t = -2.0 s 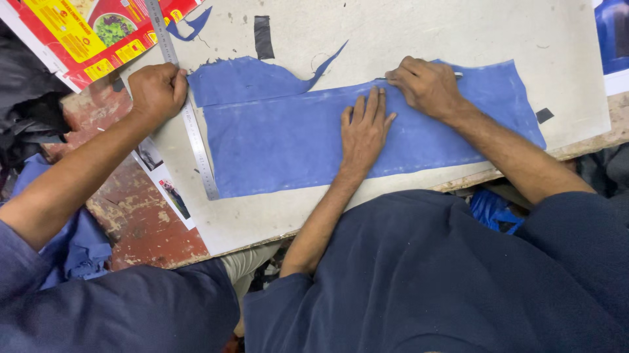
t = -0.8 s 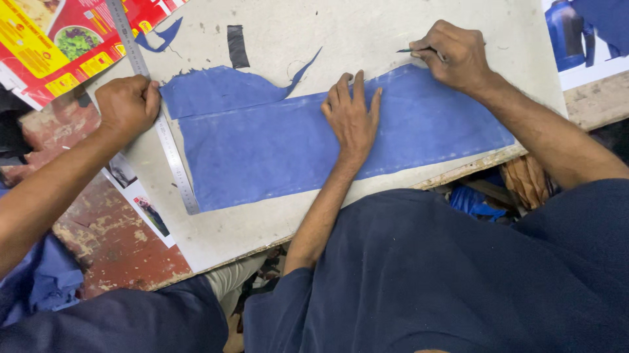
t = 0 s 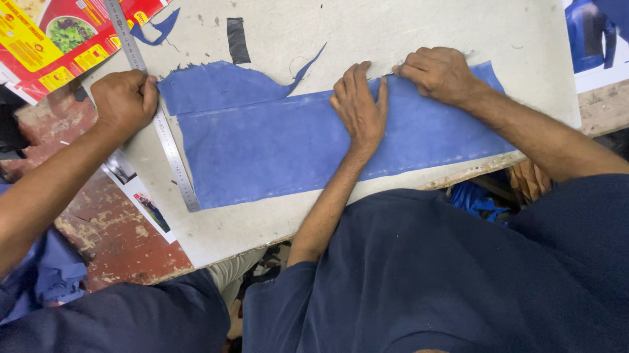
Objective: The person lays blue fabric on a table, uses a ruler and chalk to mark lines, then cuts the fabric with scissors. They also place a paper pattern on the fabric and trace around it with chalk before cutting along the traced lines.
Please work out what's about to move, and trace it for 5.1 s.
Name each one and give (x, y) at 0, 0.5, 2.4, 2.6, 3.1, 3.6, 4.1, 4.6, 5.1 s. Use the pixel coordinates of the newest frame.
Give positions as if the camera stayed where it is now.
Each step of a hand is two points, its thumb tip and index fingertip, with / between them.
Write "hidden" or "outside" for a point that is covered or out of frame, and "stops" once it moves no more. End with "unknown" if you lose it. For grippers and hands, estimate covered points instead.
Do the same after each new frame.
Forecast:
long blue fabric panel: (319, 139) (327, 140) (400, 14) outside (351, 57) (341, 62) (362, 61) (382, 69) (369, 62)
teal-handled cutting knife: (425, 71) (463, 57) hidden outside stops
pointed blue fabric offcut: (216, 86) (216, 86) (216, 86) (216, 86) (216, 86) (154, 21) (220, 67) (206, 63) hidden
right hand: (405, 70)/(404, 71) (435, 61)/(434, 63) outside outside outside (217, 48)/(180, 43) outside (273, 58)/(256, 50) outside

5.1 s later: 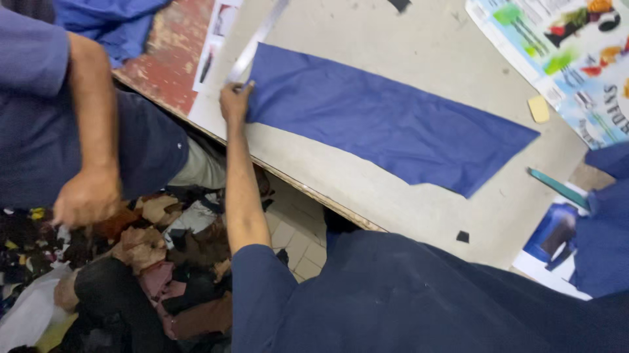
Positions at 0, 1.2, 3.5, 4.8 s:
long blue fabric panel: (383, 116) (374, 122) (344, 85) (432, 196)
cardboard pattern with red printed back: outside outside outside (355, 76)
left hand: (255, 76)/(244, 79) (249, 56)/(245, 58) outside (283, 100)/(273, 91)
right hand: (577, 70)/(597, 46) (293, 100)/(318, 69) outside (500, 207)/(500, 194)

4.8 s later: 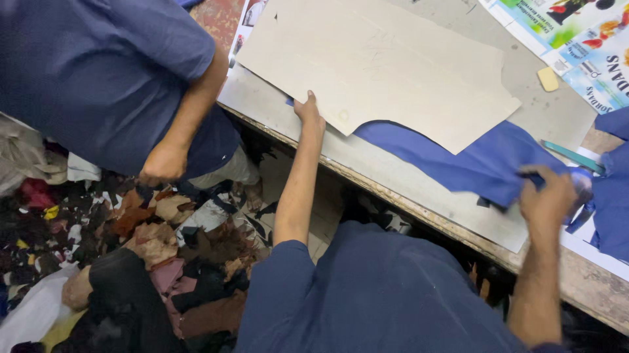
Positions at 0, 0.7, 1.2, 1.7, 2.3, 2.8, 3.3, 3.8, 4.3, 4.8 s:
long blue fabric panel: (462, 160) (511, 206) stops
cardboard pattern with red printed back: (378, 64) (390, 95) (381, 91) stops
yellow tailor's chalk: (547, 79) (547, 79) (547, 79) (505, 91) (387, 135) (366, 116) (334, 97) (302, 81) (272, 68) (259, 51)
left hand: (311, 84)/(301, 78) (366, 158)/(354, 136) (369, 165)/(362, 146) (368, 167)/(373, 147) (369, 169)/(375, 148) (372, 172)/(377, 151) (373, 172)/(377, 151) (374, 173)/(378, 151) (376, 176)/(381, 154) (375, 175)/(375, 163)
right hand: (524, 182)/(524, 169) (546, 77)/(549, 57) (582, 84)/(585, 68) (501, 105)/(504, 99) (390, 141)/(388, 126) (370, 123)/(367, 109) (342, 103)/(335, 91) (310, 87)/(303, 75) (280, 74)/(271, 62) (272, 66)/(265, 47)

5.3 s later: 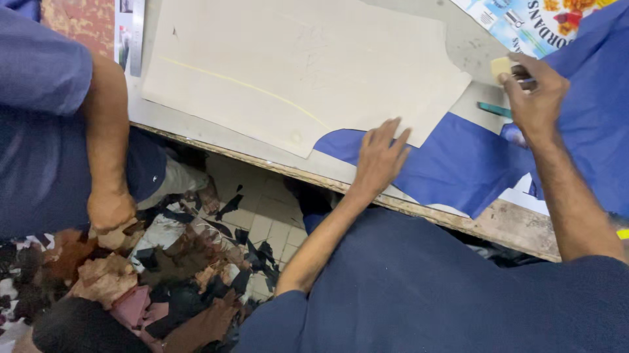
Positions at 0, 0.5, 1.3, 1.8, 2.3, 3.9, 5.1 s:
yellow tailor's chalk: (501, 68) (451, 78) (405, 65) (348, 40) (288, 17) outside (432, 93)
left hand: (407, 148)/(406, 127) (439, 131)/(445, 103) (439, 135)/(444, 106) (442, 137)/(442, 108) (447, 141)/(444, 124) (456, 133)/(454, 99) (361, 144)/(379, 131)
right hand: (500, 80)/(506, 63) (462, 87)/(454, 72) (416, 73)/(407, 58) (357, 47)/(349, 34) (299, 22)/(290, 10) outside (431, 88)/(446, 82)

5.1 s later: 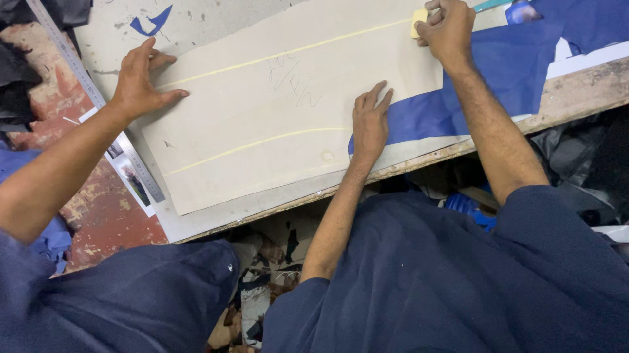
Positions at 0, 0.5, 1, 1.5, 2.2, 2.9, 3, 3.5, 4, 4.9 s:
long blue fabric panel: (472, 93) (472, 93) (472, 93) (472, 93) (480, 93) outside outside (536, 153) (296, 154) (242, 105)
yellow tailor's chalk: (419, 23) (411, 74) (406, 101) (448, 45) outside stops
left hand: (382, 113)/(391, 91) (382, 112)/(391, 92) (382, 112)/(390, 91) (378, 145)/(357, 130) (348, 141)/(325, 131) (407, 105)/(379, 79) (556, 109)/(553, 18) (386, 183)/(391, 165) (144, 197)/(138, 187) (105, 128)/(94, 110)
right hand: (415, 19)/(424, 4) (409, 73)/(417, 61) (406, 103)/(413, 92) (410, 29)/(412, 15) (475, 52)/(482, 24) (540, 61)/(547, 48) (540, 71)/(547, 56) (550, 103)/(551, 82) (426, 100)/(412, 92) (419, 57)/(427, 19)

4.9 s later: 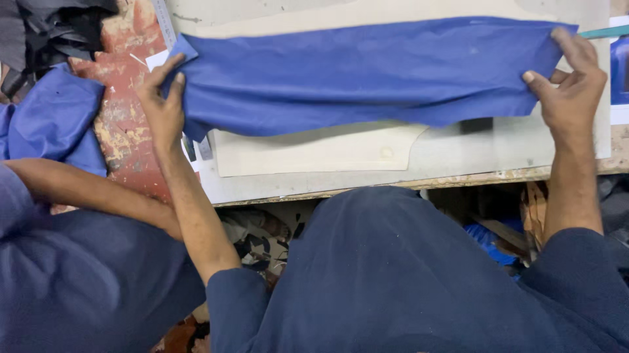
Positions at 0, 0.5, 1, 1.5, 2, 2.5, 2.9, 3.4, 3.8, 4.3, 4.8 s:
long blue fabric panel: (369, 76) (355, 77) (362, 74) (344, 81) (358, 77) (364, 74) (362, 76) (365, 80) (352, 81) (336, 81) (336, 85)
left hand: (183, 75)/(179, 53) (213, 75)/(203, 48) (227, 109)/(211, 73) (225, 110)/(205, 69) (226, 110)/(205, 70) (226, 109)/(205, 69) (227, 110)/(206, 71) (229, 111)/(209, 69) (225, 94)/(225, 73) (214, 95)/(199, 66) (210, 92)/(191, 60)
right hand: (524, 73)/(549, 35) (481, 92)/(504, 50) (477, 95)/(503, 45) (468, 98)/(463, 63) (472, 92)/(502, 55) (477, 88)/(509, 50) (475, 90)/(511, 49) (474, 87)/(517, 41) (472, 83)/(469, 68) (470, 84)/(470, 64) (470, 81)/(472, 63)

